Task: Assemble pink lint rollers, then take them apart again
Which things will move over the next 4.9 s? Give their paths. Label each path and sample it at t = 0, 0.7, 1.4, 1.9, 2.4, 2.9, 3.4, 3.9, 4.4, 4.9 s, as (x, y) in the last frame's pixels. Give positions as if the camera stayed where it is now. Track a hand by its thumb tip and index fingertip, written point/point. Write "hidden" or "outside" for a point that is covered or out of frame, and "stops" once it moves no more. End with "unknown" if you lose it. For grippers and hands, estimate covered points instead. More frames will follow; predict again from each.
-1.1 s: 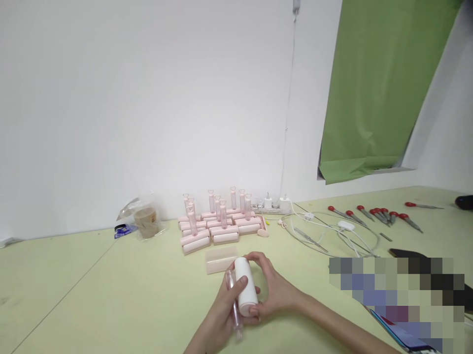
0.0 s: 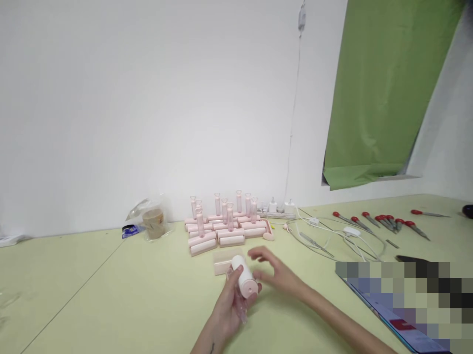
white lint roll: (244, 277) (248, 279) (238, 271) (253, 280) (245, 285) (252, 316) (258, 326) (251, 293) (257, 272) (258, 282)
clear pink roller handle: (240, 305) (240, 303) (237, 303) (248, 317) (231, 297) (242, 306) (248, 313) (237, 287) (240, 302) (244, 307)
pink roller frame: (268, 231) (279, 243) (276, 248) (268, 284) (258, 290) (264, 332) (272, 343) (262, 302) (269, 278) (271, 282)
left hand: (243, 265)/(243, 268) (248, 268)/(240, 264) (243, 265)/(227, 253) (260, 277)/(239, 257) (257, 293)/(236, 255) (255, 343)/(266, 303) outside/(274, 313) (258, 310)/(252, 263) (252, 268)/(249, 260) (250, 268)/(255, 267)
right hand: (254, 265)/(249, 253) (276, 249)/(275, 242) (276, 242)/(269, 242) (261, 263)/(253, 267) (262, 268)/(252, 258) (276, 311)/(271, 310) (284, 309)/(291, 316) (268, 271)/(262, 276) (265, 261)/(255, 261) (260, 267)/(257, 260)

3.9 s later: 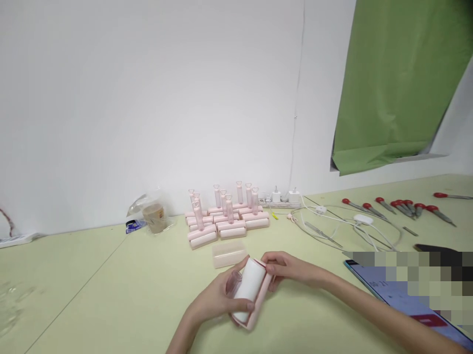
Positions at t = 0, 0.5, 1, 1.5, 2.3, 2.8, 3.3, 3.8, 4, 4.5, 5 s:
white lint roll: (248, 289) (256, 267) (257, 276) (235, 264) (235, 277) (235, 278) (233, 277) (236, 279) (244, 292) (248, 297) (298, 295)
clear pink roller handle: (234, 283) (237, 297) (241, 303) (245, 293) (274, 258) (277, 263) (272, 262) (276, 264) (275, 262) (273, 261) (283, 247)
pink roller frame: (259, 299) (268, 273) (270, 278) (241, 258) (248, 275) (248, 277) (244, 270) (246, 269) (254, 285) (260, 290) (286, 295)
left hand: (255, 308)/(251, 257) (249, 263)/(248, 253) (247, 264)/(254, 261) (238, 266)/(247, 271) (243, 261)/(242, 263) (244, 263)/(244, 267) (250, 275)/(237, 264) (252, 279)/(239, 264) (250, 293)/(251, 274) (256, 300)/(255, 276) (263, 296)/(244, 261)
right hand: (266, 266)/(261, 271) (264, 255)/(254, 254) (259, 261)/(256, 253) (242, 312)/(242, 286) (268, 261)/(268, 255) (268, 267)/(270, 260) (266, 260)/(267, 265) (267, 260)/(269, 269) (266, 258)/(269, 270) (264, 253)/(262, 265) (274, 240)/(277, 252)

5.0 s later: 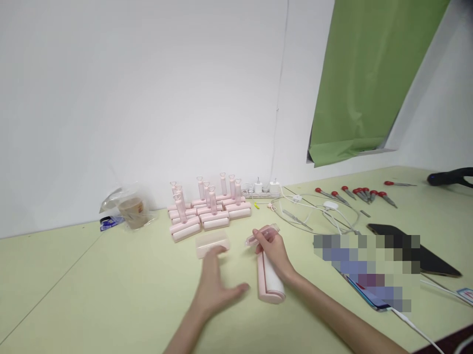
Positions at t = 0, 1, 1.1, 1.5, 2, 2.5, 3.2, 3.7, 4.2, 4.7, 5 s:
white lint roll: (273, 276) (220, 276) (222, 258) (239, 274) (235, 278) (234, 286) (235, 287) (229, 297) (239, 294) (238, 296) (239, 299)
clear pink roller handle: (262, 235) hidden hidden hidden (260, 259) (253, 267) (232, 255) (232, 257) (233, 264) (234, 258) (230, 260)
pink roller frame: (262, 277) (219, 257) (214, 244) (234, 261) (233, 263) (232, 273) (228, 279) (225, 286) (228, 290) (239, 280) (242, 285)
translucent roller cover: (211, 245) (229, 281) (230, 285) (234, 293) (234, 293) (234, 293) (238, 293) (239, 298) (241, 303) (241, 302) (239, 308)
pink heart-loop handle cap: (270, 206) (270, 206) (270, 206) (270, 206) (270, 206) (270, 206) (270, 206) (270, 206) (270, 206) (264, 201) (261, 199)
left hand: (242, 281)/(226, 250) (207, 265)/(211, 247) (203, 255)/(204, 236) (226, 273)/(231, 256) (221, 274)/(228, 257) (227, 285)/(230, 263) (231, 286)/(231, 274) (235, 291)/(225, 273) (234, 308)/(215, 275) (241, 253)/(239, 244) (238, 264)/(240, 268)
right hand: (254, 229)/(257, 240) (241, 270)/(231, 252) (250, 290)/(236, 262) (259, 253)/(251, 240) (248, 269)/(241, 256) (251, 283)/(245, 269) (219, 243)/(227, 252) (218, 249)/(228, 257) (232, 245)/(226, 248) (265, 204)/(265, 199) (257, 202)/(256, 203)

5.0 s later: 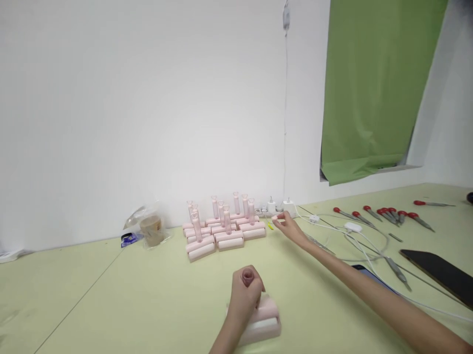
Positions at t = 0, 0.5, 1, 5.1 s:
white lint roll: (260, 326) (260, 328) (262, 328) (259, 240)
clear pink roller handle: (248, 282) (250, 285) (251, 283) (256, 220)
pink roller frame: (262, 311) (264, 312) (264, 311) (257, 233)
translucent roller cover: (262, 334) (262, 336) (262, 334) (260, 244)
pink heart-loop handle cap: (276, 218) (248, 270) (246, 267) (255, 207)
left hand: (257, 287)/(259, 291) (261, 281)/(260, 289) (262, 281)/(260, 290) (193, 247)/(185, 241)
right hand: (272, 222)/(271, 223) (256, 277)/(240, 271) (242, 266)/(246, 278) unknown

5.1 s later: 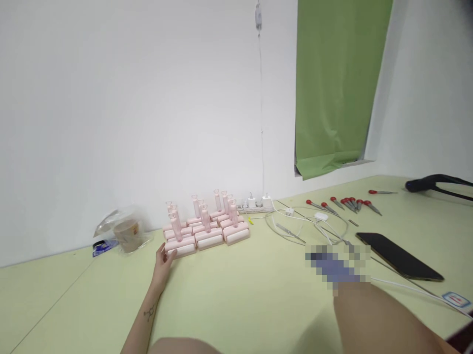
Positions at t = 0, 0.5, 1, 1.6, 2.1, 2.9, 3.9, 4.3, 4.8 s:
white lint roll: (183, 250) (199, 261) (224, 279) (197, 297) (203, 314) (204, 318) (187, 284) (202, 280) (203, 283)
pink roller frame: (180, 243) (197, 253) (222, 268) (208, 300) (216, 315) (214, 319) (217, 337) stops
clear pink roller handle with heart loop: (177, 227) (197, 236) (228, 250) (242, 308) (250, 313) (247, 318) (244, 332) stops
translucent roller cover: (183, 254) (201, 268) (228, 289) (226, 280) stops
clear-handled screwdriver: (288, 232) (288, 232) (288, 232) (288, 232) (276, 248) (247, 286) (240, 301) (247, 294) (245, 295)

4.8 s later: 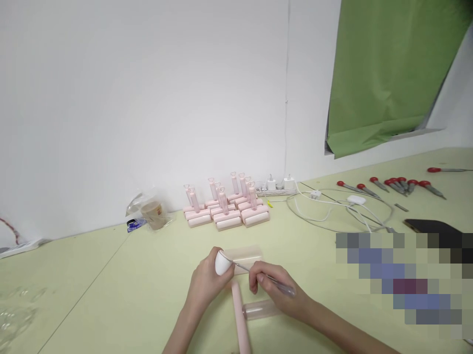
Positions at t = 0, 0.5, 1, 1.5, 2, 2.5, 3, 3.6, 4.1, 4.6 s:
white lint roll: (223, 263) (238, 242) (246, 231) (214, 245) (175, 250) stops
pink roller frame: (240, 318) (240, 318) (240, 318) (240, 318) (233, 279) (232, 290) (230, 279) (230, 283) (227, 299) (242, 277)
clear pink roller handle with heart loop: (264, 309) (264, 309) (264, 309) (264, 309) (251, 276) (256, 285) (253, 275) (257, 279) (259, 259) (261, 240)
translucent roller cover: (245, 259) (245, 259) (245, 259) (213, 257) (178, 258) stops
clear-handled screwdriver: (268, 279) (272, 235) (277, 214) (262, 244) (272, 265) (271, 272) (271, 261) (275, 265) (291, 270) (280, 252)
left hand: (228, 265)/(226, 260) (242, 251)/(239, 239) (257, 238)/(251, 224) (219, 255)/(219, 237) (232, 255)/(231, 261) (248, 270)/(242, 270) (248, 264)/(239, 257) (249, 271)/(242, 257) unknown
right hand: (257, 274)/(254, 291) (265, 222)/(272, 233) (277, 194)/(267, 196) (251, 248)/(252, 248) (254, 285)/(251, 278) (250, 289)/(247, 288) (253, 282)/(246, 275) (253, 285)/(250, 280) (271, 313)/(264, 310) (258, 249)/(258, 240)

